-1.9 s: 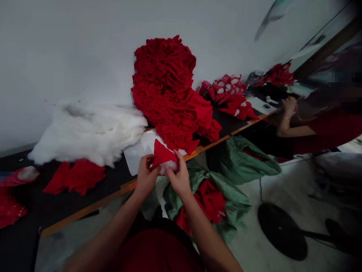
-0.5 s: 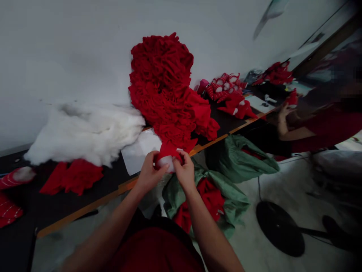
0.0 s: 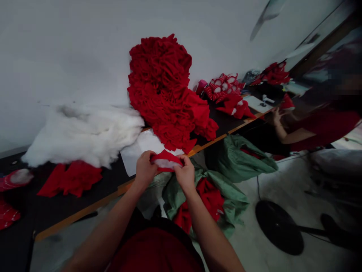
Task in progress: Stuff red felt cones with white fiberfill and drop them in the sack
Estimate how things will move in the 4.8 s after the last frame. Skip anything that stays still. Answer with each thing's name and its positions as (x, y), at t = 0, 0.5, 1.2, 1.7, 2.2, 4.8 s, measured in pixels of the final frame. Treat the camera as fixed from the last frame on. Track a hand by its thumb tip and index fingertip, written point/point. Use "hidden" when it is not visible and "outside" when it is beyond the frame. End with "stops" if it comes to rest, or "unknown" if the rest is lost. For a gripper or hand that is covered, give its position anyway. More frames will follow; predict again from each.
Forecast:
red felt cone: (166, 160) (163, 163) (164, 162) (169, 159) (154, 158) (200, 195)
left hand: (156, 164)/(158, 156) (155, 161)/(157, 161) (154, 166)/(156, 160) (154, 165)/(153, 161) (153, 161)/(151, 151) (148, 208)/(148, 206)
right hand: (175, 165)/(175, 158) (170, 165)/(169, 159) (170, 170)/(170, 161) (177, 163)/(179, 158) (161, 175)/(164, 164) (161, 200)/(161, 204)

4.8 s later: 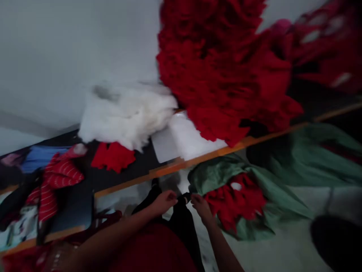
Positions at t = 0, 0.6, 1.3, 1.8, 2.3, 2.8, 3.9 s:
red felt cone: hidden hidden hidden hidden (108, 152) (95, 153) (116, 147)
small tuft of white fiberfill: hidden hidden (122, 144) (126, 138) (133, 158) (119, 165) hidden
left hand: (177, 201)/(177, 198) (105, 167)/(108, 164) (121, 137)/(124, 138) (119, 133)/(123, 134) (113, 153)/(112, 150) (92, 149)/(94, 150) (98, 151)/(104, 147)
right hand: (190, 194)/(190, 197) (120, 149)/(126, 140) (120, 143)/(125, 143) (123, 137)/(128, 139) (131, 154)/(136, 154) (117, 164)/(122, 160) (113, 143)/(116, 146)

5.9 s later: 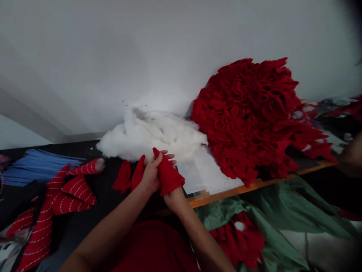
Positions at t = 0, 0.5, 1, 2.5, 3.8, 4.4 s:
red felt cone: (168, 173) (169, 173) (171, 176) (175, 183) (171, 176) (172, 178)
left hand: (163, 154)/(165, 152) (169, 160)/(167, 149) (165, 158)/(170, 157) (169, 162)/(168, 154) (161, 159)/(168, 160) (173, 172)/(176, 166)

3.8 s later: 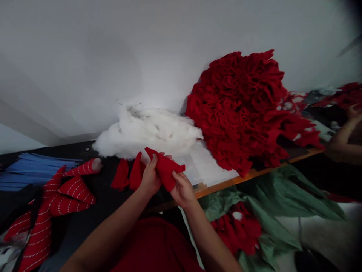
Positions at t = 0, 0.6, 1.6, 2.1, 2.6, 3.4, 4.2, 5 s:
red felt cone: (166, 168) (168, 170) (166, 171) (173, 168) (172, 174) (185, 159) (191, 159) (207, 146)
large tuft of white fiberfill: hidden hidden hidden hidden hidden (172, 143) (220, 136) hidden
left hand: (156, 153)/(164, 154) (168, 165)/(171, 160) (163, 159)/(167, 159) (164, 160)/(161, 157) (174, 178)/(174, 177) (181, 155)/(182, 156) (186, 159)/(186, 160) (223, 155)/(224, 156)
right hand: (172, 170)/(170, 164) (167, 178)/(165, 173) (168, 171)/(166, 164) (179, 168)/(179, 165) (182, 184)/(177, 180) (175, 147)/(170, 148) (222, 135)/(217, 134) unknown

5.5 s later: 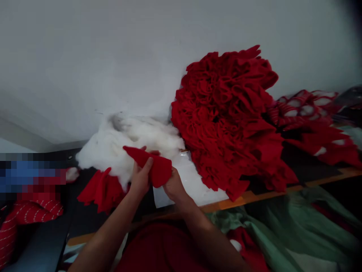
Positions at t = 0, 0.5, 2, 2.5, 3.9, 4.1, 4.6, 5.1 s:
red felt cone: (153, 164) (157, 168) (152, 175) (147, 166) (146, 170) (149, 170) stops
left hand: (152, 160)/(146, 150) (158, 164)/(157, 157) (152, 165)/(150, 151) (145, 157)/(148, 158) (138, 157)/(143, 158) (135, 157)/(148, 152) (143, 160)/(145, 154) (148, 166)/(146, 153)
right hand: (158, 171)/(155, 162) (152, 180)/(148, 161) (146, 191)/(141, 181) (153, 182)/(149, 173) (149, 187)/(141, 175) (149, 184)/(145, 165) (155, 182)/(151, 173) (151, 175)/(141, 162)

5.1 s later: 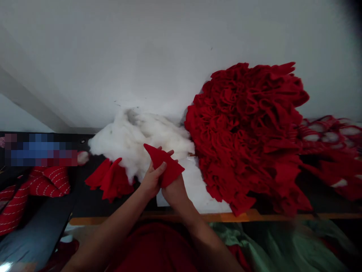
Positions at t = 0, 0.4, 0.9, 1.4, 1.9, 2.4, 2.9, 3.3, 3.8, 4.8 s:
red felt cone: (165, 165) (160, 164) (163, 163) (160, 162) (159, 161) (161, 163) (129, 172) (128, 185) (147, 161) (160, 147)
tuft of white fiberfill: hidden hidden hidden hidden hidden hidden hidden hidden (179, 142) (165, 157)
left hand: (165, 161)/(162, 148) (156, 151)/(158, 151) (162, 156)/(162, 152) (164, 156)/(162, 154) (161, 160)/(163, 158) (164, 161)/(165, 159) (134, 168)/(136, 166) (132, 181)/(133, 178) (150, 158)/(154, 156) (161, 145)/(164, 146)
right hand: (163, 171)/(156, 157) (164, 182)/(157, 170) (169, 175)/(167, 161) (165, 176)/(160, 166) (170, 172)/(168, 164) (166, 174)/(163, 165) (171, 174)/(176, 162) (144, 153)/(149, 139) (177, 138)/(176, 138) (168, 160)/(167, 153)

